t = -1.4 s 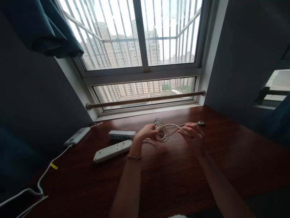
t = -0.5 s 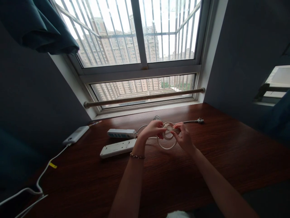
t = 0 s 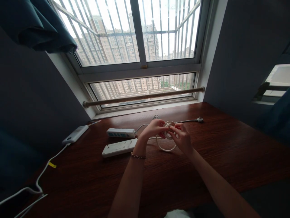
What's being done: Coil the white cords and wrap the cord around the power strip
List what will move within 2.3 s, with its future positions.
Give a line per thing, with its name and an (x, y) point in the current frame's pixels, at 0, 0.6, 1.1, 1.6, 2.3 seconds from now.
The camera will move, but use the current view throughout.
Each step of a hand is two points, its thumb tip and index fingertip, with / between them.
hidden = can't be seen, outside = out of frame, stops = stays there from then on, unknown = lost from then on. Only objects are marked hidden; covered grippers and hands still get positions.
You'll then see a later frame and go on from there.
thick white power strip cord: (168, 134) (169, 132) (170, 131) (170, 131) (178, 126)
left hand: (170, 129)/(168, 129) (170, 125)/(165, 127) (167, 123)/(168, 126) (166, 130)/(164, 124) (179, 132)/(179, 116)

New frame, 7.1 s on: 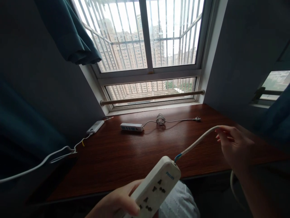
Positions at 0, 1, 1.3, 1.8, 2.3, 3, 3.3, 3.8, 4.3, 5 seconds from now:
white Philips power strip: (153, 191) (171, 158) (164, 129) (169, 145) (185, 144) (166, 138) (172, 154) (181, 150) (180, 144) (161, 138)
thick white power strip cord: (208, 132) (175, 147) (172, 148) (182, 144) (186, 143) (171, 136) (178, 152) (180, 149) (182, 139) (165, 135)
left hand: (137, 214)/(158, 194) (159, 164)/(169, 158) (163, 136)/(167, 130) (167, 150)/(172, 145) (172, 149)/(182, 143) (164, 140)/(168, 142) (169, 157)/(174, 154) (168, 159)/(177, 148) (175, 150)/(181, 144) (162, 139)/(165, 142)
right hand: (220, 130)/(219, 126) (174, 141)/(175, 138) (173, 152)/(177, 159) (190, 145)/(193, 149) (174, 139)/(172, 144) (187, 147)/(189, 150) (181, 154)/(180, 144) (165, 128)/(167, 133) (168, 141)/(167, 151) (201, 161)/(203, 166)

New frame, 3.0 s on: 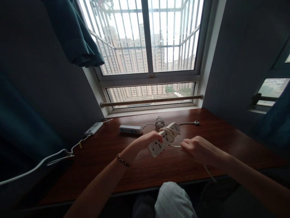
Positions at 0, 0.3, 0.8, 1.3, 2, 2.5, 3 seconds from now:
white Philips power strip: (164, 139) (170, 155) (178, 150) (177, 145) (159, 139) (175, 159) (180, 145)
thick white power strip cord: (169, 137) (176, 152) (177, 149) (180, 140) (164, 136) (180, 158) (182, 140)
left hand: (162, 141)/(167, 144) (166, 157)/(172, 155) (165, 159)/(175, 149) (173, 151)/(179, 145) (160, 141)/(163, 144) (170, 163)/(176, 158) (176, 153)/(182, 144)
right hand: (184, 148)/(187, 152) (178, 155)/(177, 145) (163, 129)/(165, 134) (167, 142)/(165, 152) (199, 163)/(201, 168) (183, 142)/(183, 142) (172, 137)/(170, 144)

